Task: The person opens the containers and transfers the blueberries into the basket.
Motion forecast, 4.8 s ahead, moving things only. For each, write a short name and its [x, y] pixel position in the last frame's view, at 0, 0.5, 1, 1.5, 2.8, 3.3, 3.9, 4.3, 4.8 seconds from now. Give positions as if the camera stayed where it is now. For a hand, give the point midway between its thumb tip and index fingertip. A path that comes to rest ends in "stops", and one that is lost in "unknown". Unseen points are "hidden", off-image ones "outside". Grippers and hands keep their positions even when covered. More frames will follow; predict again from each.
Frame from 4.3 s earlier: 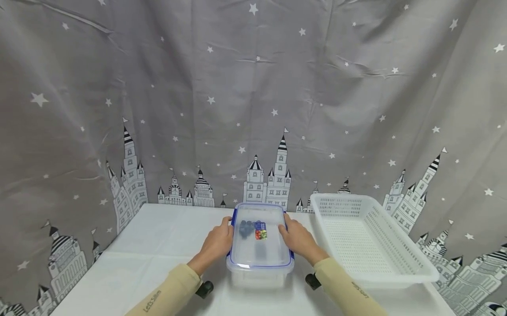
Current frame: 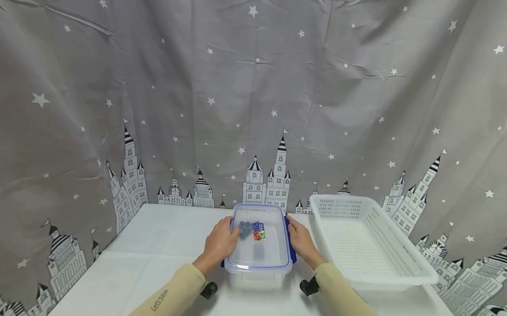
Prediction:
right hand: [279, 219] [279, 227] [275, 223] [271, 227] [273, 220] [274, 217] [274, 214] stops

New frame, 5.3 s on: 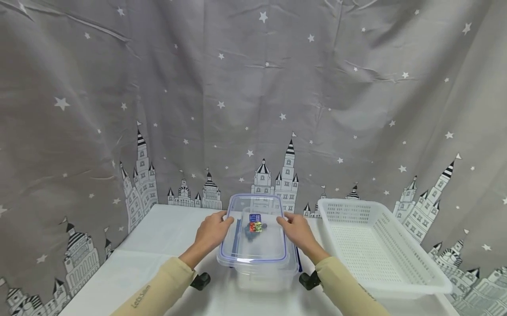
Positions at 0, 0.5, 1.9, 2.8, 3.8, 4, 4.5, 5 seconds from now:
clear plastic lid with blue trim: [254, 226] [246, 224] [208, 223] [191, 226] [184, 229] [182, 229] [176, 233] [175, 239]
left hand: [220, 213] [211, 212] [173, 215] [157, 219] [151, 225] [148, 225] [143, 228] [143, 233]
right hand: [271, 214] [262, 213] [226, 215] [212, 217] [205, 223] [202, 228] [195, 235] [192, 241]

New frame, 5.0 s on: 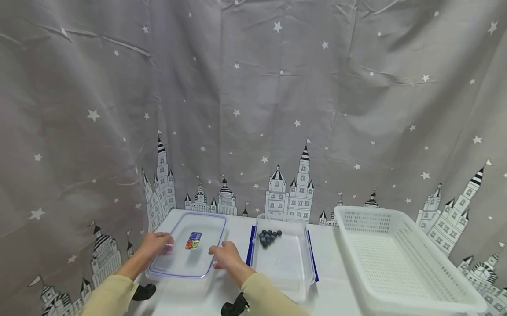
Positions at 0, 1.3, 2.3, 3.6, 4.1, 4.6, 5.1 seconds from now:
clear plastic lid with blue trim: [192, 243] [194, 253] stops
left hand: [162, 236] [164, 246] [164, 248] [163, 248] [166, 243] [185, 233] [210, 228]
right hand: [208, 246] [207, 255] [207, 256] [206, 251] [220, 241] [238, 234] [255, 230]

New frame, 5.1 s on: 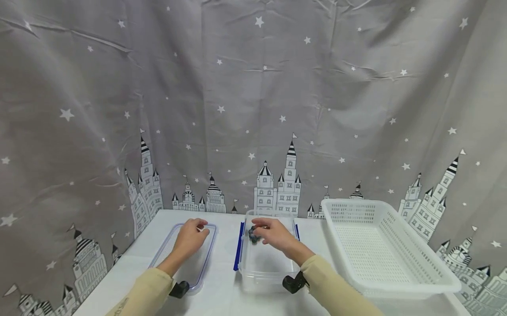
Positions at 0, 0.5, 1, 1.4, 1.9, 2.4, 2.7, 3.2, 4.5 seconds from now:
left hand: [197, 226] [220, 227] [230, 230] [236, 233] [237, 237] [236, 243] stops
right hand: [243, 226] [260, 226] [270, 227] [279, 228] [281, 228] [279, 224] [275, 219] [260, 215] [247, 229]

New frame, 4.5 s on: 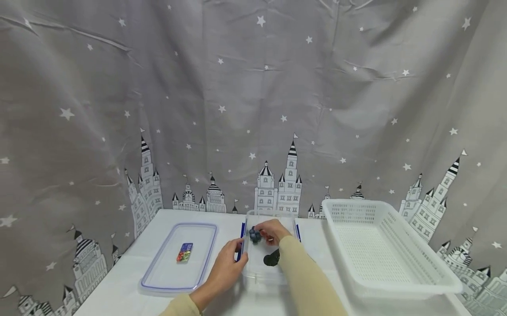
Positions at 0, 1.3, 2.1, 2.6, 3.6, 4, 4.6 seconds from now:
right hand: [247, 229] [249, 244] [247, 244] [248, 245] [249, 244] [250, 243] [249, 231]

